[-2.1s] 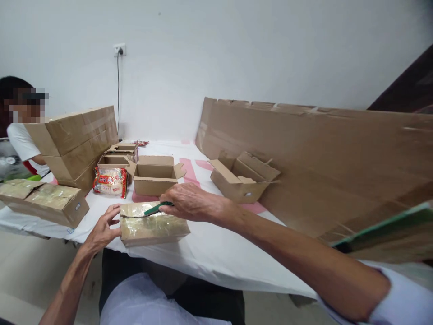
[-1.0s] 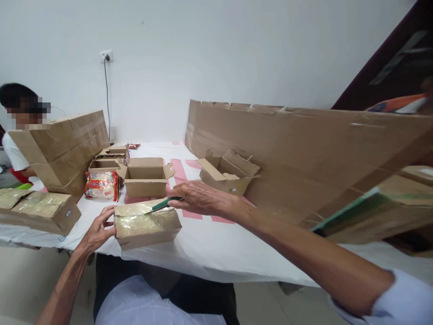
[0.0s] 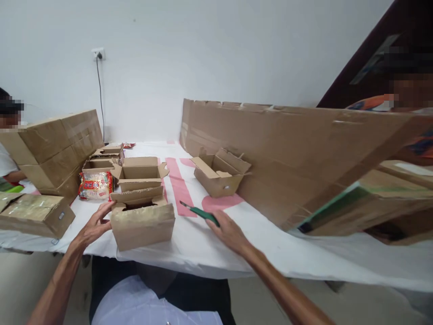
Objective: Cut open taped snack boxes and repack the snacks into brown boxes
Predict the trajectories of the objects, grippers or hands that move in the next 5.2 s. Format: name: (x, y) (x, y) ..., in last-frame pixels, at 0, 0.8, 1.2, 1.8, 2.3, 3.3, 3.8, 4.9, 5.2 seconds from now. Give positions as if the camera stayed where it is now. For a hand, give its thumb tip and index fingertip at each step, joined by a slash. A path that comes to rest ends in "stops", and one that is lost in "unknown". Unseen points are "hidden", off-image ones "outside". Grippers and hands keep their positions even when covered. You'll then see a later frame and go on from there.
green utility knife: (202, 214) (214, 237) stops
small taped cardboard box: (143, 222) (143, 223) (146, 222) (150, 227) (152, 225) (146, 222) stops
yellow snack box: hidden (145, 217) (145, 217) (142, 220) (141, 216) (142, 198) (121, 184) (126, 180) (127, 180)
left hand: (117, 220)/(118, 202) (119, 239)/(121, 201) (119, 240)/(122, 200) (122, 244)/(123, 201) (121, 239)/(120, 200) (135, 195)/(134, 179) (115, 188)/(111, 183) (121, 186)/(120, 178) (121, 187)/(120, 179)
right hand: (209, 217)/(206, 216) (156, 218)/(158, 200) (171, 200)/(167, 194) (162, 223)/(160, 218) (155, 216)/(153, 211) (135, 186)/(130, 171) (136, 185)/(134, 177) (142, 179)/(145, 174) (142, 179)/(145, 175)

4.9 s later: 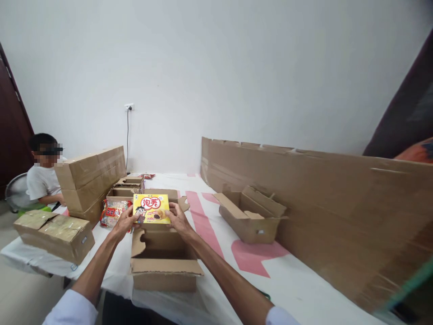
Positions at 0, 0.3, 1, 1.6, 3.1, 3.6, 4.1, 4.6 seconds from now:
yellow snack box: (151, 209) (151, 209) (151, 208) (192, 212) (235, 220) (235, 224) stops
red and white snack packet: (115, 212) (115, 212) (115, 212) (115, 212) (120, 207) (128, 195) (130, 194) (132, 191)
left hand: (144, 214)/(143, 206) (144, 215)/(144, 207) (145, 216)/(143, 204) (154, 254)/(158, 234) (124, 219)/(115, 206) (130, 206)/(124, 197) (134, 199)/(130, 197) (133, 199)/(133, 194)
right hand: (164, 210)/(167, 206) (164, 210)/(167, 206) (165, 210)/(167, 204) (201, 221)/(198, 215) (241, 227)/(237, 224) unknown

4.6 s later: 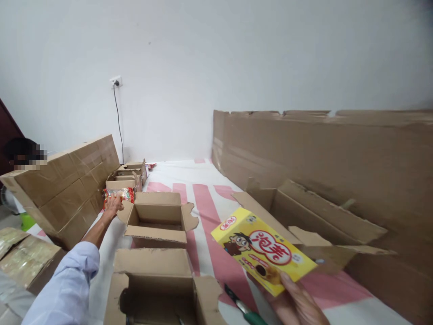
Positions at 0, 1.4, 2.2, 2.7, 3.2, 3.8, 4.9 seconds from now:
small taped cardboard box: (160, 293) (160, 293) (160, 293) (160, 293) (158, 306) (165, 229) (158, 229)
yellow snack box: (262, 250) (254, 243) (96, 238) (113, 229) (113, 229) (113, 225) (105, 229)
open empty cardboard box: (157, 220) hidden (115, 204) stops
right hand: (277, 264)/(267, 254) (264, 254)/(256, 240) (185, 227)/(186, 206) (230, 268)/(226, 247) (202, 315)/outside (190, 231)/(197, 234) (255, 324)/(261, 311)

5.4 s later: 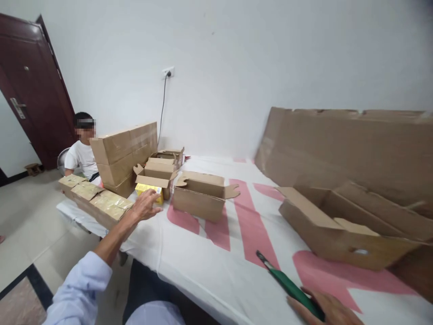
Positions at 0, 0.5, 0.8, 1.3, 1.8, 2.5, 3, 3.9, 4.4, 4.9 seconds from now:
green utility knife: (296, 277) (292, 275) (263, 252) (223, 250) (231, 246) (229, 231) (187, 223) (228, 235) (269, 241) (289, 281)
small taped cardboard box: (115, 210) (135, 225) (154, 235) (156, 235) (167, 241) (190, 252) (190, 253) (191, 251) (194, 251) (194, 247)
left hand: (159, 208)/(160, 196) (142, 231)/(143, 213) (147, 218)/(149, 210) (147, 221)/(145, 219) (143, 218)/(145, 213) (159, 230)/(162, 228) (161, 243)/(166, 228) (159, 240)/(164, 222) (160, 238)/(167, 224) (165, 242)/(172, 213)

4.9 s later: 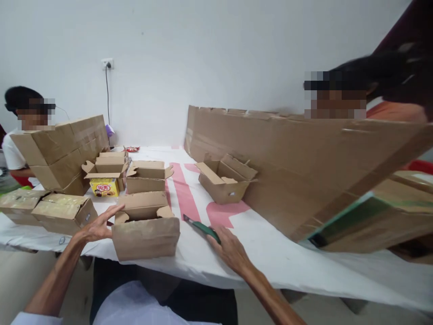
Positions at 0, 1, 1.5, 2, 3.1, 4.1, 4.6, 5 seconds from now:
small taped cardboard box: (145, 230) (144, 231) (148, 232) (144, 230) (153, 234) (157, 231) stops
pink wet wipes pack: hidden (142, 229) (142, 229) (134, 229) (146, 201) (133, 180) (136, 180) (136, 177)
left hand: (121, 235)/(125, 206) (127, 251)/(133, 217) (125, 257)/(126, 222) (120, 245)/(115, 217) (129, 251)/(125, 211) (129, 196)/(127, 176) (129, 196)/(130, 175) (129, 192)/(130, 172)
right hand: (210, 234)/(207, 230) (158, 230)/(154, 232) (168, 224)/(172, 224) (147, 235)/(145, 225) (156, 206)/(145, 182) (150, 172)/(144, 172) (153, 170)/(146, 172) (153, 167)/(144, 171)

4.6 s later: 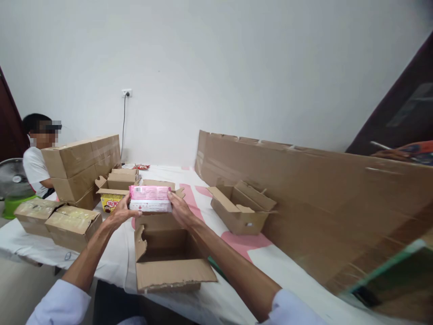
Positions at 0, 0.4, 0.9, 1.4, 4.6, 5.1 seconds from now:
small taped cardboard box: (160, 183) (160, 183) (160, 183) (160, 183) (168, 195) (168, 191)
yellow snack box: (112, 202) (112, 202) (112, 202) (112, 202) (124, 198) hidden
pink wet wipes pack: (150, 199) (151, 196) (150, 194) (151, 192) (125, 227) (125, 227)
left hand: (142, 214)/(144, 193) (142, 210)/(144, 190) (141, 208)/(143, 188) (141, 206)/(143, 186) (127, 200)/(121, 202) unknown
right hand: (167, 191)/(159, 191) (167, 187)/(157, 190) (165, 186)/(155, 190) (167, 184)/(156, 188) (174, 202)/(172, 206) (175, 205)/(174, 208)

